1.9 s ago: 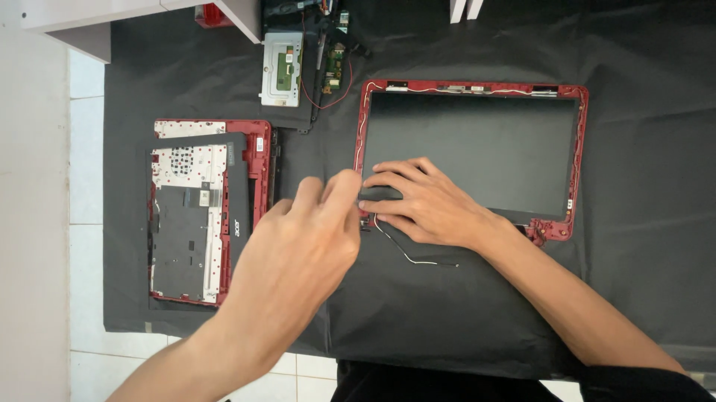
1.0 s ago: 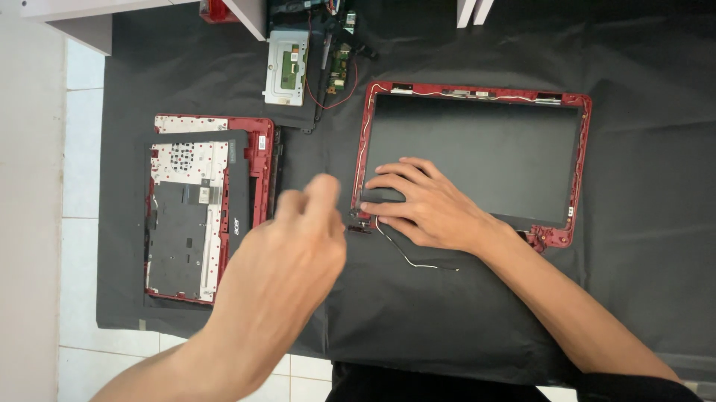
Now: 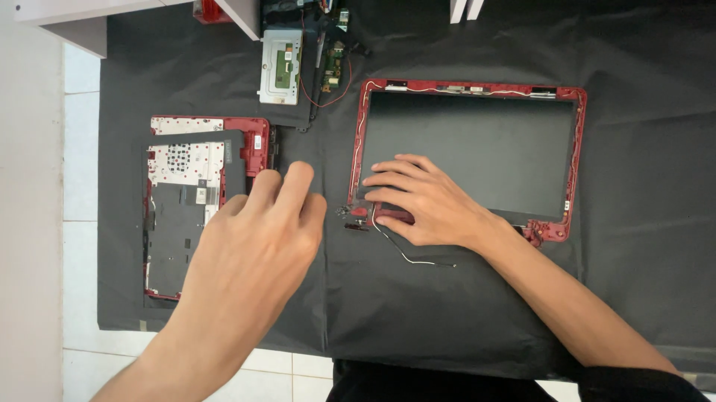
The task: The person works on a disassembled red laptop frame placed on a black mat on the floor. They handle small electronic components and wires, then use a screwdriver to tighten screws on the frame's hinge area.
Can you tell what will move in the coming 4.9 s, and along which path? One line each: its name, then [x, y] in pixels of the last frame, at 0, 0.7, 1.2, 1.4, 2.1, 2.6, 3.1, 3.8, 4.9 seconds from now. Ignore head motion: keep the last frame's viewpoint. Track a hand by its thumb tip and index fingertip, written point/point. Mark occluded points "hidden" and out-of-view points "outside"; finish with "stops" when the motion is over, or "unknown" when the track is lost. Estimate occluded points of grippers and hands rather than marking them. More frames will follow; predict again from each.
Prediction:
cluster of small dark screws: [343, 211] [367, 209] [366, 208] [351, 218] [354, 214] hidden hidden hidden [361, 208]
left hand: [280, 237]/[287, 225] [293, 233]/[299, 223] [293, 235]/[302, 221] [289, 242]/[298, 230] [305, 240]/[310, 227] [319, 235]/[320, 221] [324, 244]/[333, 227] [336, 242]/[337, 226] [308, 236]/[309, 219]
right hand: [382, 225]/[369, 200] [376, 219]/[377, 203] [382, 213]/[381, 201] [377, 218]/[371, 194] [381, 215]/[368, 206] [384, 215]/[369, 207] [382, 217]/[369, 208] [386, 216]/[372, 209] [390, 207]/[375, 188]

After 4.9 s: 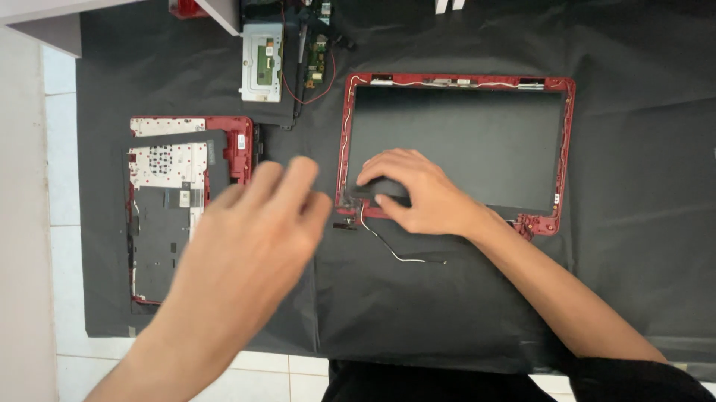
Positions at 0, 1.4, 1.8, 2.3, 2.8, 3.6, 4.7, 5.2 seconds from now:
black-handled precision screwdriver: hidden [330, 135] [343, 157] [331, 158] [342, 160] [321, 151] [290, 201] [303, 209]
cluster of small dark screws: [349, 203] [405, 145] [410, 177] [398, 174] [404, 181] [387, 162] [335, 200] [337, 208]
left hand: [296, 232]/[296, 215] [315, 131]/[306, 120] [340, 158]/[332, 148] [321, 157]/[313, 147] [338, 156]/[327, 149] [299, 146]/[287, 138] [278, 203]/[265, 205] [294, 211]/[272, 219]
right hand: [380, 203]/[364, 184] [411, 140]/[398, 128] [415, 152]/[401, 128] [423, 156]/[398, 145] [422, 156]/[404, 144] [410, 177]/[404, 165] [370, 214]/[359, 190] [366, 218]/[356, 209]

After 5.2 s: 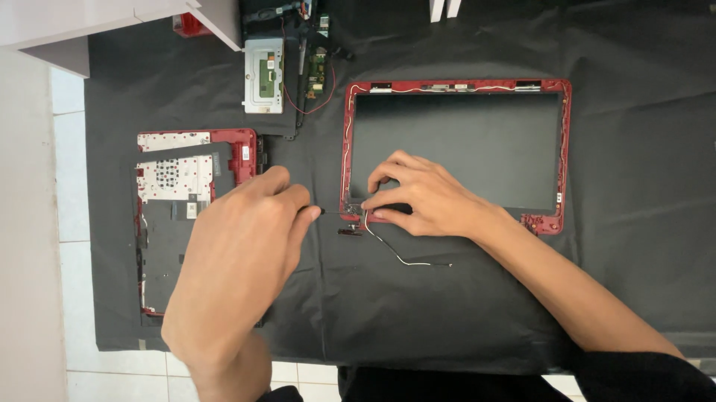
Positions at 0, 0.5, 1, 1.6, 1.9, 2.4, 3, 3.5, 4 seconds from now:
black-handled precision screwdriver: [322, 211] hidden hidden hidden hidden hidden hidden [320, 180] [345, 122]
cluster of small dark screws: [354, 209] [359, 213] hidden hidden hidden hidden hidden [377, 185] [403, 99]
left hand: [314, 213]/[293, 221] [315, 255]/[325, 240] [342, 246]/[344, 227] [334, 236]/[323, 230] [350, 225]/[307, 219] [341, 230]/[338, 214] [330, 235]/[322, 234] [305, 176]/[290, 176] [321, 127]/[330, 139]
right hand: [379, 220]/[369, 212] [380, 220]/[370, 209] [380, 222]/[369, 211] [381, 221]/[369, 212] [380, 223]/[370, 213] [382, 223]/[373, 210] [386, 221]/[371, 212] [387, 204]/[374, 175] [497, 99]/[503, 84]

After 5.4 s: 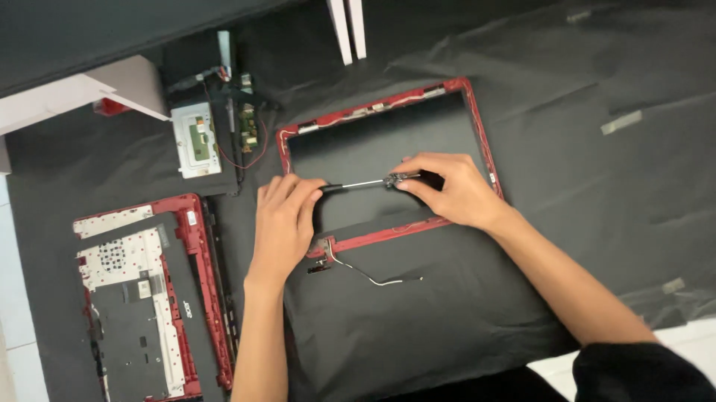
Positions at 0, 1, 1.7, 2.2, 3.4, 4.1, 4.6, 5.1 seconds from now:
black-handled precision screwdriver: [337, 186] [336, 190] [334, 189] [333, 188] [320, 198] [323, 206] [298, 265] [284, 284]
cluster of small dark screws: [393, 181] [393, 185] [390, 183] [388, 182] [376, 192] [379, 197] [359, 245] [310, 274]
left hand: [318, 193]/[320, 186] [318, 190]/[317, 190] [316, 190]/[315, 189] [316, 189]/[314, 188] [301, 197]/[301, 199] [306, 201]/[303, 206] [288, 276]/[276, 267] [280, 299]/[262, 305]
right hand: [401, 185]/[395, 169] [404, 194]/[398, 174] [407, 182]/[406, 175] [403, 185]/[402, 176] [411, 188]/[412, 181] [406, 198]/[407, 193] [382, 236]/[383, 229] [348, 278]/[332, 263]

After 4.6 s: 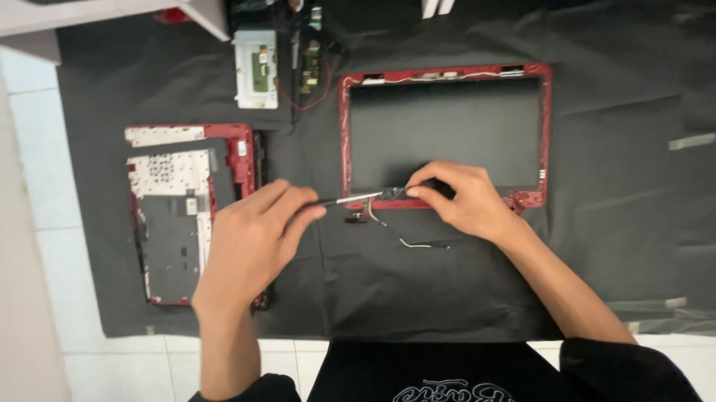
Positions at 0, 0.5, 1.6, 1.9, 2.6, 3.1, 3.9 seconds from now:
black-handled precision screwdriver: [332, 202] [316, 218] [325, 219] [328, 219] [331, 223] [336, 224] [328, 219]
cluster of small dark screws: [393, 193] [343, 213] [349, 216] [358, 209] [363, 216] [359, 220] [342, 219]
left hand: [321, 211]/[310, 200] [311, 231]/[293, 235] [292, 246]/[306, 230] [322, 236]/[305, 232] [301, 243]/[310, 230] [312, 244]/[314, 238] [288, 243]/[301, 232]
right hand: [414, 188]/[416, 181] [372, 223]/[359, 206] [372, 224]/[362, 201] [374, 218]/[373, 203] [375, 216]/[379, 207] [375, 217]/[378, 208] [372, 225]/[362, 212]

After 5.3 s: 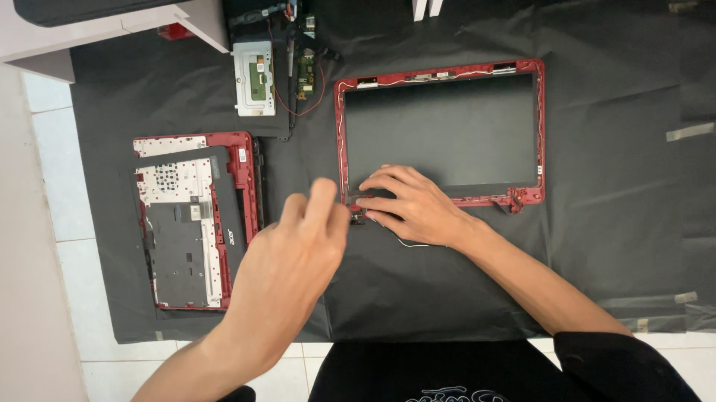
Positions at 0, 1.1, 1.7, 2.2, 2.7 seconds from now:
cluster of small dark screws: hidden hidden [327, 214] [346, 209] [357, 202]
left hand: [312, 236]/[312, 226] [306, 232]/[309, 224] [293, 231]/[279, 231] [301, 232]/[283, 229] [288, 230]/[279, 217]
right hand: [371, 218]/[360, 203] [370, 217]/[361, 202] [369, 215]/[358, 203] [369, 212]/[365, 195] [371, 201]/[373, 194]

